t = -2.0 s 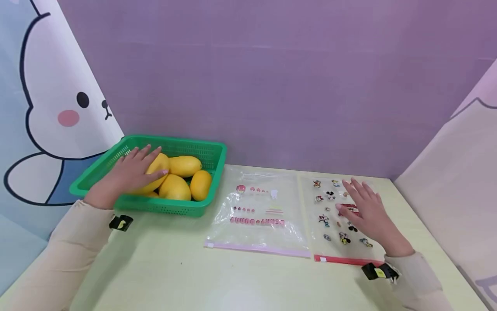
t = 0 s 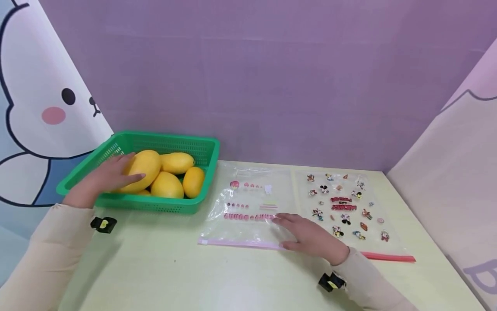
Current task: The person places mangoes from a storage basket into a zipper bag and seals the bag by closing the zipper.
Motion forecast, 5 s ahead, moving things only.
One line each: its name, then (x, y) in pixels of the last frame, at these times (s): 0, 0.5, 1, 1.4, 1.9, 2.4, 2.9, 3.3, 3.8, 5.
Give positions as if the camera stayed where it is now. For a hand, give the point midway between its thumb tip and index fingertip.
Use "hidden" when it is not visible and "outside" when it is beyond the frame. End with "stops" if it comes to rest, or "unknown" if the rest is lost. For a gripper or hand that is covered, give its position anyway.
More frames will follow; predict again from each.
large yellow mango: (141, 171) (141, 171) (141, 170) (141, 170) (141, 171) (141, 169) (141, 165) (140, 162) (148, 156) (188, 170)
left hand: (138, 164) (135, 166) (136, 166) (137, 168) (136, 167) (135, 166) (133, 165) (133, 159) (140, 154) (180, 173)
right hand: (276, 233) (272, 238) (273, 238) (273, 240) (275, 243) (277, 244) (280, 241) (280, 238) (281, 234) (277, 231)

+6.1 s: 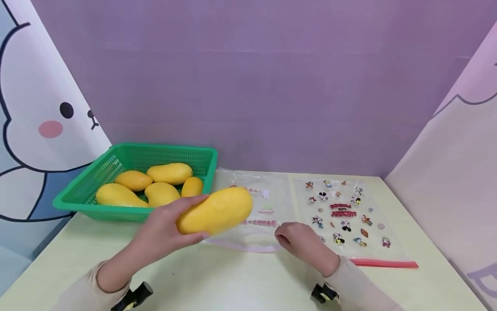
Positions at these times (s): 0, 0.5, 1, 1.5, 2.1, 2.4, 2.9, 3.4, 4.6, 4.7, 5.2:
large yellow mango: (216, 212) (225, 221) (233, 233) (238, 244) (242, 251) (245, 252) (250, 249) (250, 246) (252, 239) (252, 239) (254, 233)
left hand: (206, 216) (215, 225) (224, 236) (228, 248) (235, 260) (239, 262) (246, 260) (244, 251) (244, 243) (244, 242) (246, 235)
right hand: (277, 240) (278, 241) (278, 241) (279, 240) (278, 238) (279, 238) (276, 234) (276, 234) (276, 229) stops

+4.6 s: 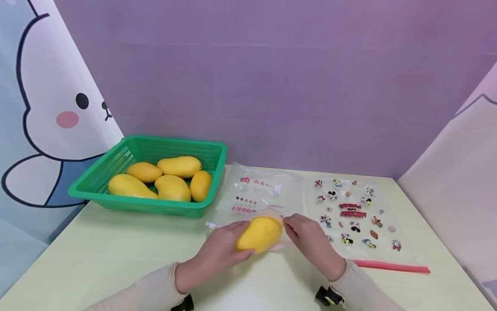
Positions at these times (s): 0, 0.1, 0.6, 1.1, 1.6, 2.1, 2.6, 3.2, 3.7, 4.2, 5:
large yellow mango: (259, 235) (258, 236) (261, 229) (262, 227) (262, 223) (263, 218) (266, 214) (271, 212) (273, 212) (272, 216) (268, 216)
left hand: (250, 238) (251, 238) (252, 231) (253, 225) (253, 223) (256, 219) (258, 217) (263, 216) (263, 216) (267, 222) (251, 234)

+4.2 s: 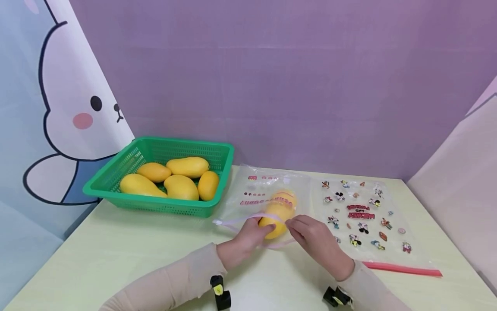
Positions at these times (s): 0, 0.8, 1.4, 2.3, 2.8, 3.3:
left hand: (273, 222) (257, 233) (253, 234) (207, 172) (191, 155) (183, 145)

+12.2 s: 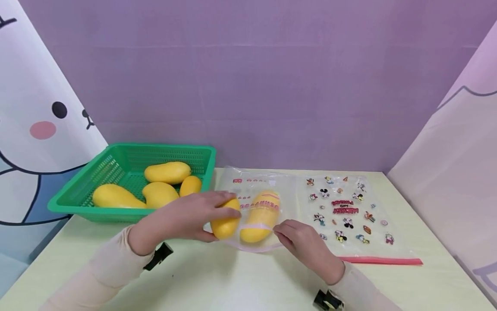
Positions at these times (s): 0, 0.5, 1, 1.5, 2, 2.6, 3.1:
small orange-yellow mango: (225, 219) (236, 238) (243, 255) (248, 264) (255, 269) (260, 267) (260, 261)
left hand: (226, 229) (236, 249) (242, 265) (247, 278) (254, 281) (260, 275) (259, 269)

